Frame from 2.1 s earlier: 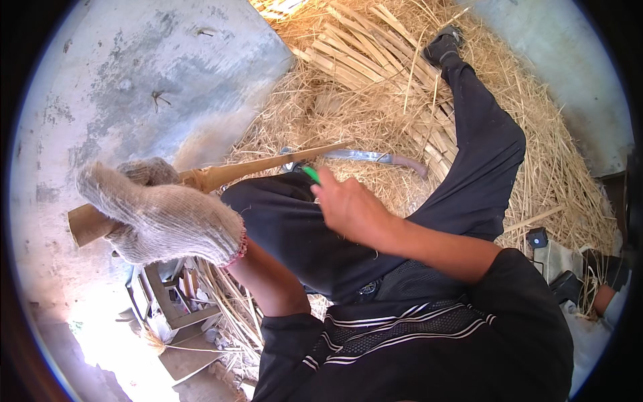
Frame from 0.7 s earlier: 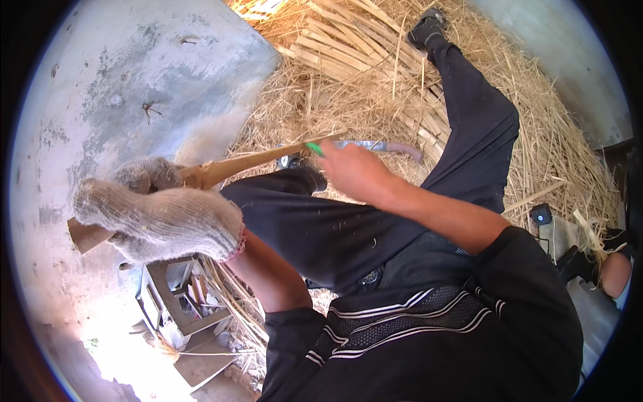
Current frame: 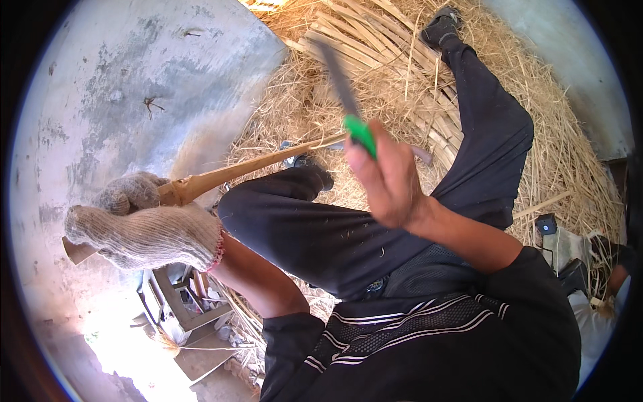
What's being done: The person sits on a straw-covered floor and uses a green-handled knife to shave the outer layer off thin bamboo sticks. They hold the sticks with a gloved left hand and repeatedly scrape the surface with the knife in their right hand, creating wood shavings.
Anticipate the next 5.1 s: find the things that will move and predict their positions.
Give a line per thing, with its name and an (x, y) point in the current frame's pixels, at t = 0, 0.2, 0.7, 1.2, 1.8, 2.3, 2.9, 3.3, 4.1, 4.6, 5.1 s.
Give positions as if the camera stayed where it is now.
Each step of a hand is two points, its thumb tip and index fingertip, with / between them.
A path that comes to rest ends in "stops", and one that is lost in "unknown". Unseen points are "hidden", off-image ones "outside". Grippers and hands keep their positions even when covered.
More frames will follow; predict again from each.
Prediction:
long bamboo strip: (209, 181) (208, 186) (205, 193) (204, 199) (201, 179) (202, 168) (192, 163) (198, 164) (211, 158) (209, 136) (214, 144)
green-handled knife: (356, 127) (299, 173) (337, 154) (294, 173) (307, 164) (296, 163) (308, 149) (301, 156) (324, 149) (310, 134) (329, 135)
left hand: (69, 206)/(116, 219) (70, 220)/(131, 230) (90, 190)/(134, 238) (112, 216)/(149, 234) (107, 151)/(129, 197) (104, 138)/(127, 185) (103, 132)/(126, 180) (103, 136)/(125, 186) (107, 125)/(126, 184) (120, 78)/(128, 109) (127, 80)/(135, 146)
right hand: (348, 151)/(349, 140) (309, 192)/(319, 183) (340, 164)/(347, 157) (303, 194)/(317, 183) (318, 180)/(328, 171) (306, 180)/(319, 172) (318, 168)/(329, 160) (309, 174)/(324, 165) (333, 163)/(341, 152) (312, 150)/(316, 142) (341, 144)/(345, 138)

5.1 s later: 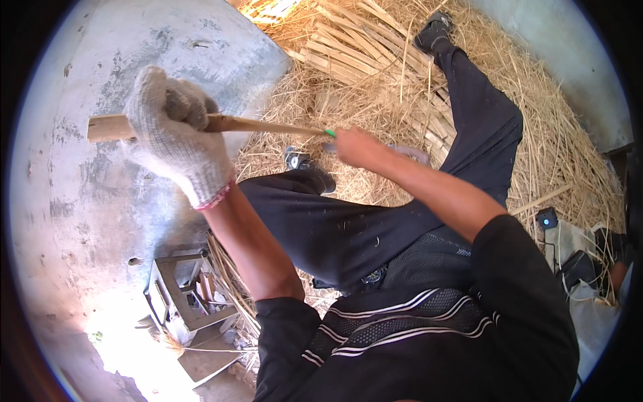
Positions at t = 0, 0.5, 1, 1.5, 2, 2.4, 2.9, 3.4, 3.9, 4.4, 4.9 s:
long bamboo strip: (226, 124) (227, 121) (225, 138) (216, 131) (214, 140) (215, 140) (211, 141) (215, 132) (211, 134) (219, 132) (224, 117)
green-handled knife: (330, 133) (318, 132) (349, 146) (357, 127) (300, 148) (302, 142) (325, 145) (326, 127) (309, 134) (359, 121) (345, 93)
left hand: (160, 72)/(163, 122) (147, 78)/(154, 118) (145, 91)/(151, 142) (125, 107)/(133, 141) (131, 117)/(138, 152) (139, 109)/(145, 136) (129, 114)/(136, 146) (131, 104)/(139, 143) (132, 108)/(138, 140) (136, 97)/(142, 119) (141, 77)/(146, 93)
right hand: (341, 141)/(344, 135) (320, 142)/(326, 142) (357, 145)/(358, 139) (355, 137)/(362, 135) (303, 161)/(312, 153) (312, 155)/(318, 147) (339, 164)/(343, 162) (325, 139)/(331, 138) (319, 145)/(325, 139) (355, 120)/(351, 130) (355, 111)/(353, 104)

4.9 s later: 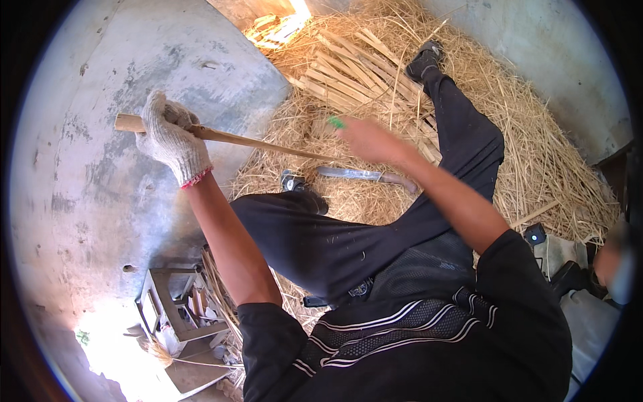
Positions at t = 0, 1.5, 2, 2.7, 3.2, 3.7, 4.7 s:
long bamboo strip: (229, 139) (221, 146) (216, 149) (218, 153) (211, 152) (202, 169) (197, 176)
green-handled knife: (336, 123) (302, 159) (324, 163) (285, 168) (311, 167) (304, 167) (310, 174)
left hand: (160, 95)/(163, 110) (145, 117)/(146, 134) (143, 120)/(146, 139) (141, 121)/(147, 149) (148, 122)/(152, 150) (141, 147)/(148, 165) (137, 162)/(149, 189)
right hand: (344, 139)/(343, 133) (304, 168)/(312, 164) (334, 171)/(337, 166) (297, 174)/(301, 171) (307, 181)/(313, 175) (314, 178)/(320, 174) (311, 183)/(318, 178)

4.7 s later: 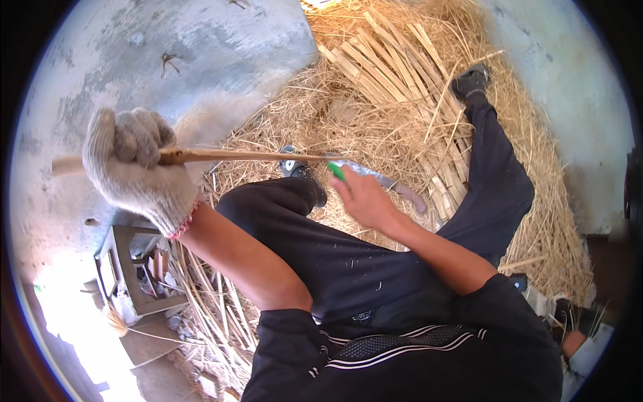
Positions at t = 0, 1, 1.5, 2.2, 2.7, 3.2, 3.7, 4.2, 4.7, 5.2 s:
long bamboo strip: (201, 155) (276, 186) (241, 192) (265, 186) (285, 179) (264, 168) (258, 154) (252, 149) (256, 125) (246, 122)
green-handled knife: (335, 169) (315, 179) (325, 166) (312, 186) (311, 173) (365, 179) (336, 172) (332, 164) (348, 160) (331, 151)
left hand: (103, 116)/(116, 167) (168, 168)/(187, 223) (147, 132)/(180, 193) (149, 149)/(185, 206) (171, 127)/(194, 192) (145, 109)/(163, 171) (144, 72)/(155, 142) (137, 77)/(140, 145) (150, 31)/(141, 89) (138, 40)/(127, 76)
right hand: (335, 182)/(342, 175) (322, 197)/(333, 189) (346, 184)/(346, 173) (313, 208)/(330, 201) (327, 195)/(337, 186) (363, 195)/(364, 188) (339, 191)/(346, 182) (339, 181)/(345, 174) (361, 181)/(362, 176) (340, 168)/(339, 165)

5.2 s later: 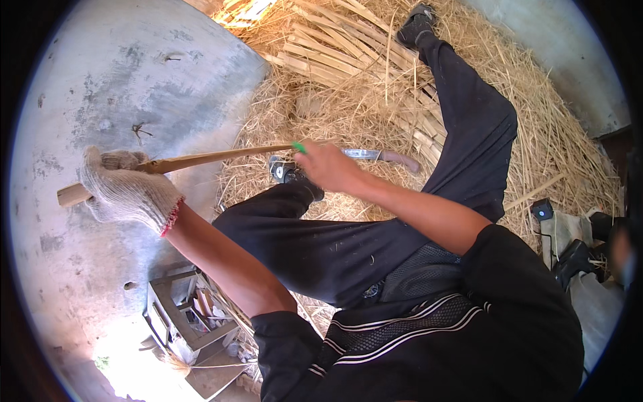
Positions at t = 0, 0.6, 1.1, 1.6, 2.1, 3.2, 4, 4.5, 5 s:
long bamboo strip: (189, 161) (194, 162) (193, 175) (189, 176) (189, 173) (194, 172) (190, 106) (202, 94) (198, 103)
green-handled knife: (298, 147) (345, 152) (308, 152) (320, 142) (316, 151) (334, 137) (372, 152) (353, 143) (365, 154)
left hand: (95, 145)/(100, 168) (97, 151)/(105, 178) (97, 181)/(107, 201) (97, 179)/(108, 201) (95, 174)/(107, 192) (101, 157)/(112, 173) (111, 64)/(111, 80) (122, 51)/(120, 71) (104, 82)/(106, 104)
right hand: (312, 159)/(312, 156) (344, 162)/(343, 153) (312, 165)/(316, 156) (321, 151)/(329, 149) (318, 158)/(323, 151) (332, 142)/(338, 147) (362, 155)/(368, 156) (348, 145)/(351, 144) (360, 161)/(363, 159)

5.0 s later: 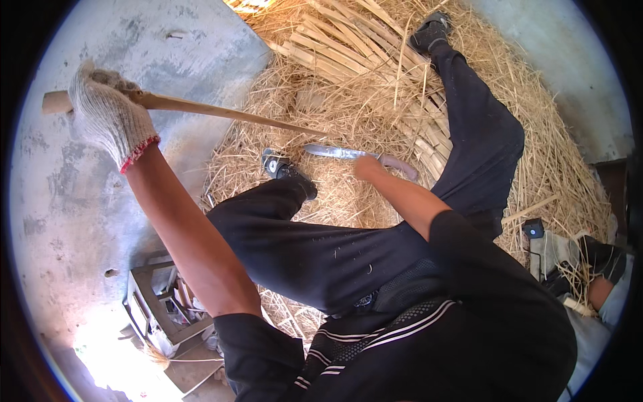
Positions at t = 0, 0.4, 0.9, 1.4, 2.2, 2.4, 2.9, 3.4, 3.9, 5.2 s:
long bamboo strip: (189, 107) (192, 115) (177, 138) (173, 164) (189, 167) (183, 180) (186, 187) (187, 181) (183, 184) (281, 294)
green-handled knife: (355, 161) (330, 139) (271, 159) (267, 170) (318, 161) (309, 161) (294, 171) (330, 171) (340, 165) (312, 245)
left hand: (90, 80)/(90, 104) (94, 85)/(96, 100) (84, 110)/(90, 125) (87, 126)/(98, 143) (89, 128)/(102, 149) (80, 141)/(97, 161) (86, 149)/(100, 187) (88, 145)/(99, 189) (81, 161)/(100, 202) (299, 340)/(284, 352)
right hand: (350, 168)/(352, 166) (323, 147)/(328, 149) (275, 172)/(282, 168) (272, 190)/(282, 180) (316, 176)/(323, 165) (318, 178)/(319, 169) (297, 184)/(306, 181) (322, 180)/(330, 178) (336, 172)/(342, 172) (317, 261)/(330, 252)

